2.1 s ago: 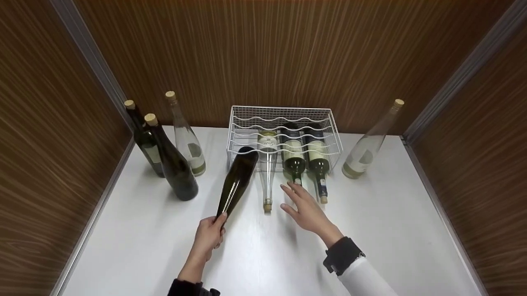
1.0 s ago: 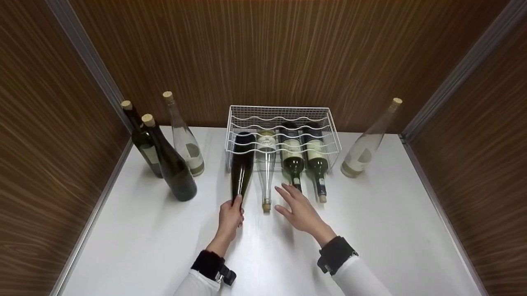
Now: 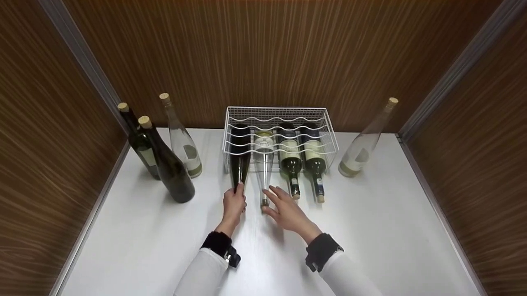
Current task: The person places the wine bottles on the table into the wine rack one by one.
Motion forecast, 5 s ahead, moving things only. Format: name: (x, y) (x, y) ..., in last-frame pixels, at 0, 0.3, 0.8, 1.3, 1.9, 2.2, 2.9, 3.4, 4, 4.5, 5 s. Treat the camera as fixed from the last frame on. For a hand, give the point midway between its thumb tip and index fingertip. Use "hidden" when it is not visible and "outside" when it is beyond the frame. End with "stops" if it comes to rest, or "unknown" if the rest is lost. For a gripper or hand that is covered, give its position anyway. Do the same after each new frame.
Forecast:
left hand: (248, 187) (248, 186) (247, 184) (243, 182) (241, 183) (245, 183) (246, 185) (244, 182) (226, 183) (197, 190) (177, 183)

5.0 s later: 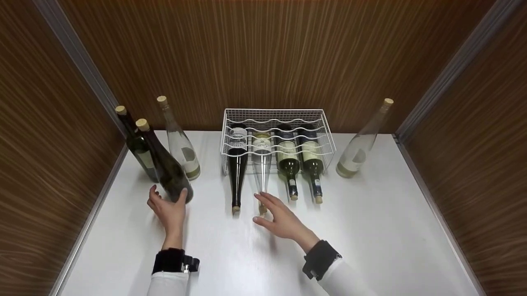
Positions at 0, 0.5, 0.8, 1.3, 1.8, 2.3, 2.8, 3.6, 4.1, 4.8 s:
tall dark olive wine bottle with white label: (167, 169) (167, 168) (167, 167) (168, 167) (181, 169) (195, 171) (214, 183) (227, 196) (229, 197) (233, 198)
left hand: (175, 185) (175, 173) (175, 169) (178, 169) (189, 172) (200, 174) (217, 181) (233, 193) (240, 197) (242, 196)

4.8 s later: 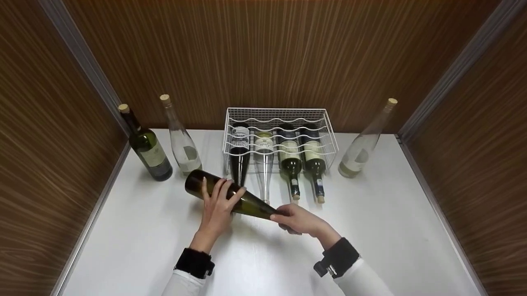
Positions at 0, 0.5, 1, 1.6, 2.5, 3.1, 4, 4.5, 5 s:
tall dark olive wine bottle with white label: (235, 197) (234, 194) (234, 189) (237, 179) (251, 163) (249, 153) (240, 147) stops
left hand: (244, 195) (246, 195) (248, 193) (245, 184) (241, 183) (233, 183) (227, 183) (221, 182) (220, 183)
right hand: (278, 219) (278, 222) (274, 220) (277, 220) (272, 205) (261, 188) (245, 180) (241, 179) (241, 177)

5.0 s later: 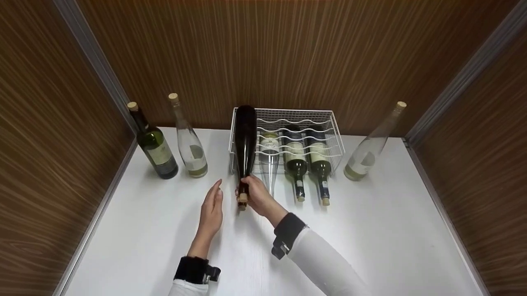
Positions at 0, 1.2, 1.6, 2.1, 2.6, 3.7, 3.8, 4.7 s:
left hand: (225, 182) (227, 184) (226, 185) (226, 185) (226, 184) (218, 181) (216, 180) (190, 146)
right hand: (246, 177) (249, 180) (244, 183) (244, 183) (242, 184) (262, 184) (266, 183) (279, 182)

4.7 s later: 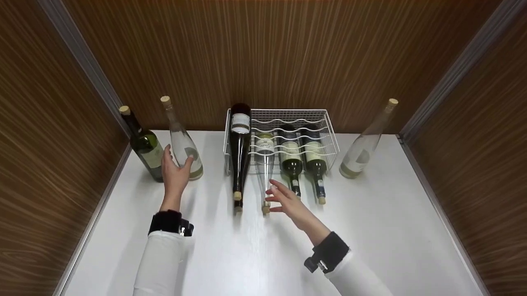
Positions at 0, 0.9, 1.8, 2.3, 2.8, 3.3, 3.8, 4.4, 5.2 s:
tall clear glass wine bottle with cork: (184, 146) (183, 144) (189, 145) (199, 147) (206, 155) (215, 160) (221, 159) (229, 153) (234, 151)
left hand: (185, 149) (187, 136) (199, 139) (210, 142) (222, 148) (234, 154) (243, 158) (258, 160) (264, 164)
right hand: (274, 182) (281, 184) (289, 182) (290, 181) (293, 179) (298, 170) (298, 162) (279, 176) (276, 186)

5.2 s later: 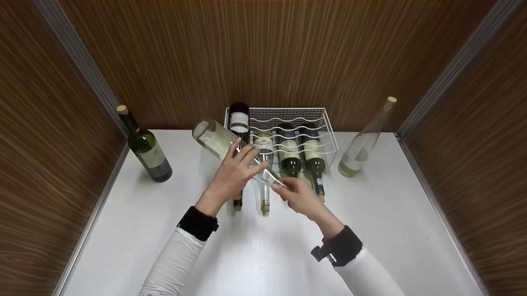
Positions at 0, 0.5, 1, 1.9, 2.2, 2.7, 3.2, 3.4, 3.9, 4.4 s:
tall clear glass wine bottle with cork: (233, 150) (241, 146) (258, 138) (276, 142) (274, 145) (267, 147) (266, 148) (265, 147) (265, 143) (265, 141)
left hand: (264, 163) (268, 162) (272, 171) (233, 171) (226, 172) (223, 175) unknown
right hand: (276, 185) (280, 188) (286, 183) (288, 181) (283, 180) (275, 180) (271, 179) (270, 176) (268, 170) (268, 168)

